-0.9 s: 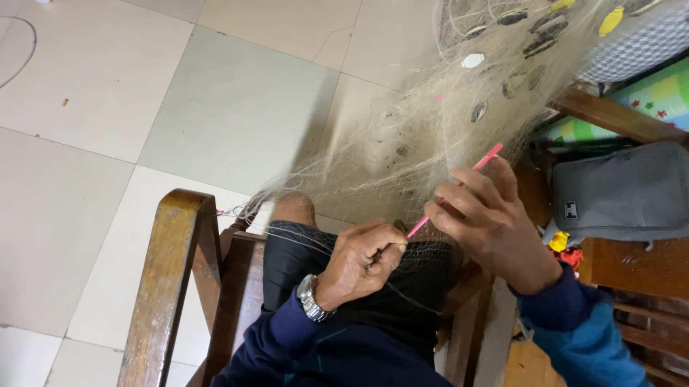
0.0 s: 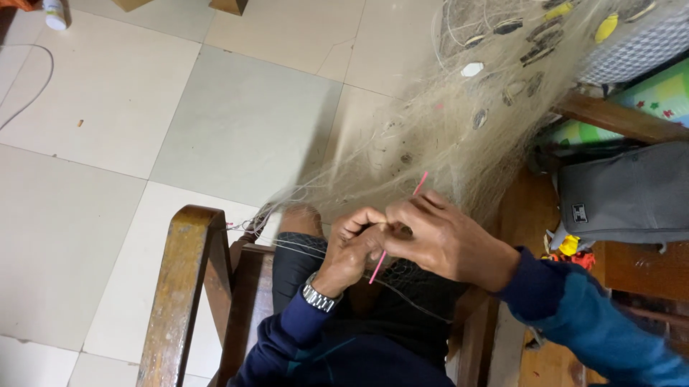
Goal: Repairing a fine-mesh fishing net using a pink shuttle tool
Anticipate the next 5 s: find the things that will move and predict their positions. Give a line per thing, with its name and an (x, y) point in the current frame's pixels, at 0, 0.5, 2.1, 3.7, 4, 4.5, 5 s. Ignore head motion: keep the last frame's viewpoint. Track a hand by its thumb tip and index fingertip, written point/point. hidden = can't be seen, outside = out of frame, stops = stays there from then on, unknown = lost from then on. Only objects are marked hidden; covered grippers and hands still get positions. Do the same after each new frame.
pink netting shuttle: (398, 228) (381, 322) hidden (425, 281) (409, 266) (414, 345) (614, 374)
left hand: (386, 227)/(389, 234) (392, 235)/(392, 246) (411, 284)/(410, 285) (398, 277)/(403, 280) (396, 264)/(398, 269) (404, 270)/(407, 274) (400, 272)/(408, 265)
right hand: (392, 238)/(385, 240) (373, 364)/(378, 350) outside (434, 284)/(427, 274) (424, 267)/(423, 261) (417, 351)/(412, 346) outside

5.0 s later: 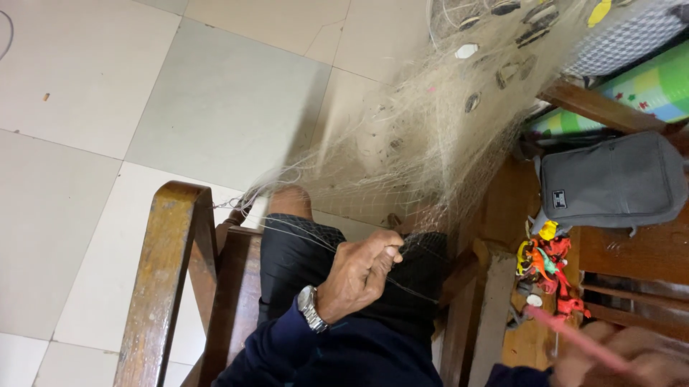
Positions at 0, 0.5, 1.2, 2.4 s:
pink netting shuttle: (590, 345) (572, 273) (466, 299) (459, 284)
fine-mesh fishing net: (450, 116) (452, 120) (448, 119) (435, 113)
left hand: (391, 250)/(400, 243) (389, 239)/(398, 240) (407, 234)/(415, 232) (391, 261)/(396, 266)
right hand: outside/(633, 383) (581, 267)/(561, 259) (438, 281)/(439, 283) (434, 273)/(431, 270)

